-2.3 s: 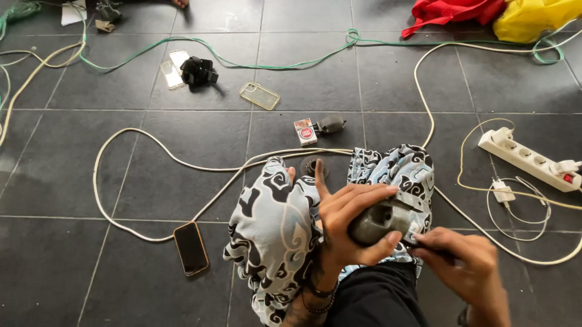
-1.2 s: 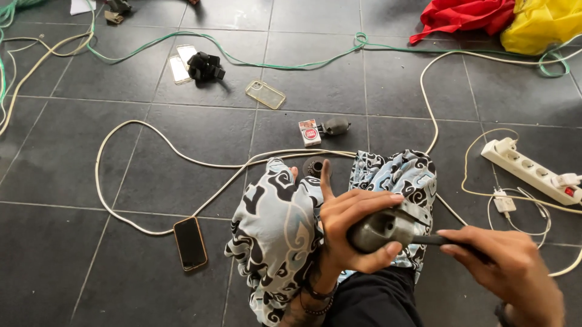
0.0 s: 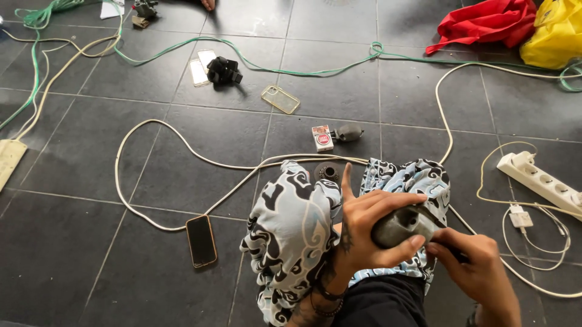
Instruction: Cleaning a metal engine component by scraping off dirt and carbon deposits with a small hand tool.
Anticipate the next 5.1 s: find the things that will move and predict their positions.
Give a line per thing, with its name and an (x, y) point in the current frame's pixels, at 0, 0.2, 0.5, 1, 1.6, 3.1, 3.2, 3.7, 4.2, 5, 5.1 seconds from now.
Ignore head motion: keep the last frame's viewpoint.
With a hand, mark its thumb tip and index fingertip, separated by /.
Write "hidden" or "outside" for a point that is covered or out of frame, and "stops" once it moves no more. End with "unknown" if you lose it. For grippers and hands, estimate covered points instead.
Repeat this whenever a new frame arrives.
gray metal engine housing: (406, 225) (405, 226) (407, 227) (406, 229) (400, 233) (386, 229) (396, 235) (402, 236) (374, 212) (374, 208) (371, 207)
small black scraping brush: (446, 247) (445, 251) (431, 258) (423, 268) (415, 270) (408, 263) (408, 274) (410, 274) (436, 243) (388, 262) (386, 268)
left hand: (422, 239)/(423, 201) (420, 239)/(421, 201) (423, 241)/(425, 201) (426, 239)/(425, 201) (421, 245)/(423, 205) (399, 247)/(398, 202) (403, 256)/(412, 212) (413, 257)/(421, 214) (372, 226)/(380, 183) (366, 216)/(381, 176) (363, 214)/(377, 175)
right hand: (431, 251)/(430, 245) (435, 259)/(428, 253) (425, 248)/(422, 269) (422, 252)/(418, 277) (415, 255)/(411, 279) (414, 254)/(410, 281) (407, 261)/(402, 282) (407, 255)/(397, 265) (440, 248)/(420, 258) (388, 273)/(389, 272) (387, 280)/(386, 276)

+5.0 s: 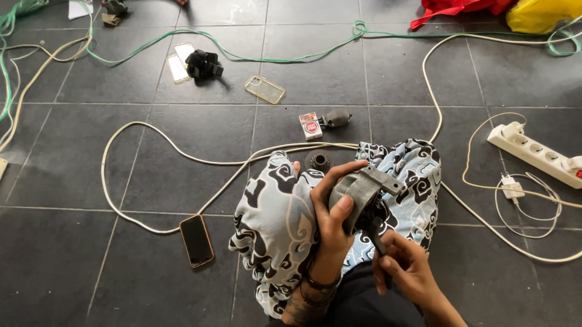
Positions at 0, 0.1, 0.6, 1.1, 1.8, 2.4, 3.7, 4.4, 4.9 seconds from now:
gray metal engine housing: (358, 197) (355, 196) (358, 197) (363, 198) (372, 204) (387, 218) (369, 205) (367, 201) (360, 198)
small black scraping brush: (379, 248) (377, 254) (379, 255) (393, 248) (431, 241) (445, 238) (413, 244) (395, 234) (388, 231)
left hand: (350, 206)/(364, 164) (347, 204)/(360, 163) (348, 206)/(363, 164) (359, 209)/(370, 168) (377, 216)/(381, 172) (400, 231)/(405, 191) (382, 214)/(380, 174) (378, 212)/(377, 172) (367, 210)/(369, 166)
right hand: (379, 259)/(381, 258) (379, 266)/(378, 262) (383, 267)/(379, 268) (393, 258)/(391, 256) (425, 249)/(420, 230) (438, 251)/(434, 231) (411, 252)/(406, 243) (393, 242)/(391, 234) (388, 240)/(386, 233)

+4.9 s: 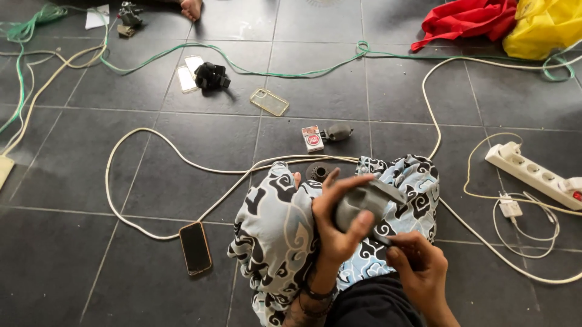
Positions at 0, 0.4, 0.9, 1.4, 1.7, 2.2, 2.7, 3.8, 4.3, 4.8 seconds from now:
gray metal engine housing: (365, 208) (361, 208) (352, 209) (328, 207) (324, 205) (340, 207) (345, 207) (339, 213) (356, 226) (359, 229)
small black scraping brush: (391, 243) (389, 250) (387, 258) (361, 264) (359, 261) (371, 249) (371, 240) (359, 263) (377, 258) (375, 270)
left hand: (371, 220)/(375, 178) (364, 218)/(369, 180) (338, 203)/(357, 173) (304, 207)/(317, 173) (309, 205)/(318, 169) (332, 207)/(340, 175) (342, 214)/(347, 179) (335, 218)/(342, 183) (358, 238)/(366, 200) (364, 246)/(372, 206)
right hand: (390, 252)/(389, 245) (388, 259)/(389, 251) (391, 268)/(389, 256) (363, 276)/(363, 265) (361, 272)/(364, 267) (371, 259)/(373, 253) (368, 249)/(363, 249) (361, 270)/(352, 276) (372, 263)/(370, 276) (377, 276)/(359, 282)

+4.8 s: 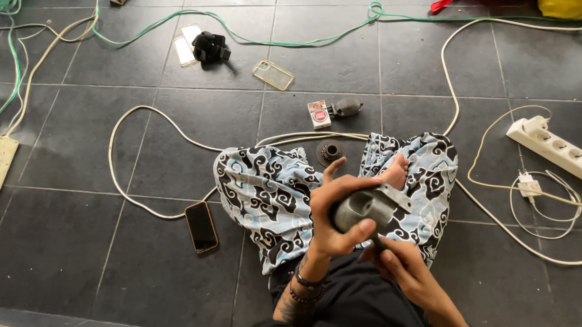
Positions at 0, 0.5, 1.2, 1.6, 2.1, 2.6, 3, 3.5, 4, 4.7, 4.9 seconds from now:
gray metal engine housing: (366, 210) (376, 209) (373, 201) (376, 205) (368, 197) (375, 201) (370, 197) (373, 203) (377, 217) (354, 193) (350, 190)
small black scraping brush: (382, 247) (391, 243) (398, 232) (412, 231) (405, 229) (406, 231) (403, 232) (397, 235) (400, 249) (393, 234) (370, 243)
left hand: (371, 227)/(380, 185) (391, 224)/(393, 181) (392, 206)/(386, 175) (392, 213)/(394, 180) (382, 203)/(379, 172) (389, 209)/(389, 178) (388, 203)/(380, 171) (390, 211)/(385, 178) (392, 231)/(399, 199) (354, 202)/(364, 164) (348, 196)/(359, 158)
right hand: (383, 253)/(364, 259) (386, 247)/(381, 259) (384, 232)/(383, 221) (395, 232)/(399, 226) (392, 234)/(394, 219) (388, 231)/(389, 223) (398, 233)/(389, 233) (396, 225)/(385, 241) (400, 235)/(393, 256) (405, 236)/(386, 234) (380, 241)/(377, 264)

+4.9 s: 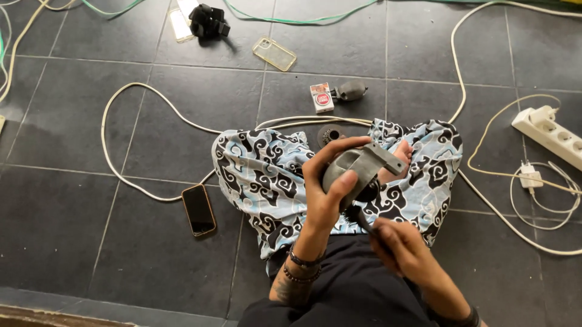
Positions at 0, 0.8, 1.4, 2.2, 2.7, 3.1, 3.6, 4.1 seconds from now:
gray metal engine housing: (356, 175) (357, 180) (355, 183) (361, 184) (354, 185) (357, 189) (359, 186) (346, 182)
small black scraping brush: (371, 230) (384, 228) (373, 234) (372, 237) (367, 234) (368, 233) (367, 221) (374, 218)
left hand: (354, 181)/(367, 142) (352, 187)/(363, 147) (346, 184)/(360, 145) (352, 188)/(367, 149) (343, 187)/(358, 150) (343, 189)/(360, 153) (345, 187)/(358, 152) (328, 182)/(341, 145)
right hand: (382, 228)/(377, 251) (392, 223)/(379, 236) (382, 235)/(367, 228) (381, 237)/(366, 237) (378, 235)/(370, 249) (377, 228)/(372, 247) (376, 217)/(369, 238) (384, 213)/(380, 236)

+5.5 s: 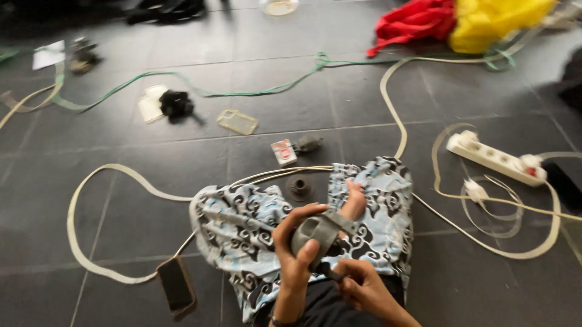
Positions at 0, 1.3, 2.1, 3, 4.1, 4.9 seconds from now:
gray metal engine housing: (317, 237) (321, 245) (316, 250) (319, 254) (303, 215) (300, 211)
small black scraping brush: (336, 276) (337, 272) (331, 277) (323, 286) (324, 261) (328, 235)
left hand: (316, 246)/(323, 209) (325, 259)/(327, 220) (321, 262)/(324, 225) (322, 268)/(326, 232) (291, 213)/(300, 187) (292, 204)/(295, 187)
right hand: (346, 280)/(338, 286) (341, 273)/(337, 275) (339, 281)/(336, 283) (326, 289)/(319, 287) (323, 252)/(313, 248) (336, 236)/(328, 248)

